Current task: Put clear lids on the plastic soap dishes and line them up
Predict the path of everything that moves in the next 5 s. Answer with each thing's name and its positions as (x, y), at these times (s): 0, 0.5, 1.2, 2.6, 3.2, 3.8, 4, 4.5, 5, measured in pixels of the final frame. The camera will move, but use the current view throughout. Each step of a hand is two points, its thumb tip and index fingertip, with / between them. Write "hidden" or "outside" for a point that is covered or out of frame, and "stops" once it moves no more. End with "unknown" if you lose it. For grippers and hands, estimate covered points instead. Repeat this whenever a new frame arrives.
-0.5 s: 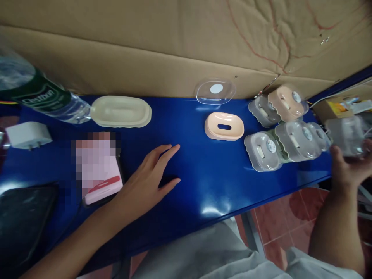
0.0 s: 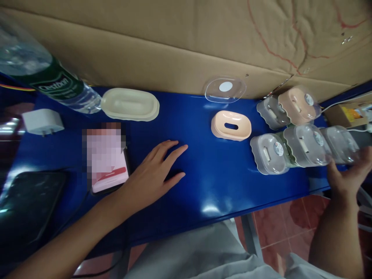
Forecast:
cream soap dish base: (130, 105) (130, 105) (130, 105) (187, 141) (184, 130) (188, 139) (189, 141) (192, 146) (192, 144)
peach slotted soap dish insert: (231, 126) (231, 126) (217, 134) (188, 138) (183, 128) (188, 138) (188, 140) (192, 145) (191, 143)
clear lid with round sticker: (225, 89) (225, 89) (225, 89) (225, 89) (225, 89) (217, 103) (212, 111) (210, 118) (191, 139)
left hand: (182, 170)/(187, 146) (182, 171)/(187, 151) (168, 143)/(162, 117) (177, 158)/(183, 144) (176, 154)/(180, 140) (180, 157)/(182, 149) (179, 158)/(184, 151) (183, 161)/(175, 132) (186, 160)/(166, 123)
right hand: (334, 148)/(366, 142) (277, 154)/(284, 133) (226, 149)/(216, 138) (200, 153)/(192, 148) (201, 132)/(201, 108) (223, 114)/(223, 100) (218, 130)/(217, 118) (217, 132)/(218, 118) (207, 154)/(199, 136)

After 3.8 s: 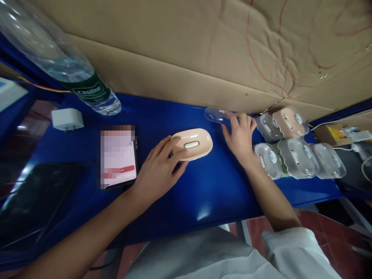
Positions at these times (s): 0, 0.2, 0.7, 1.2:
cream soap dish base: (191, 145) (192, 147) (195, 151) (195, 150)
clear lid with round sticker: (219, 115) (214, 122) (212, 128) (195, 145)
left hand: (183, 160)/(186, 153) (183, 161)/(188, 155) (186, 164)/(182, 138) (190, 163)/(175, 129)
right hand: (223, 125)/(224, 113) (218, 139)/(218, 129) (217, 141)/(219, 129) (209, 159)/(203, 143)

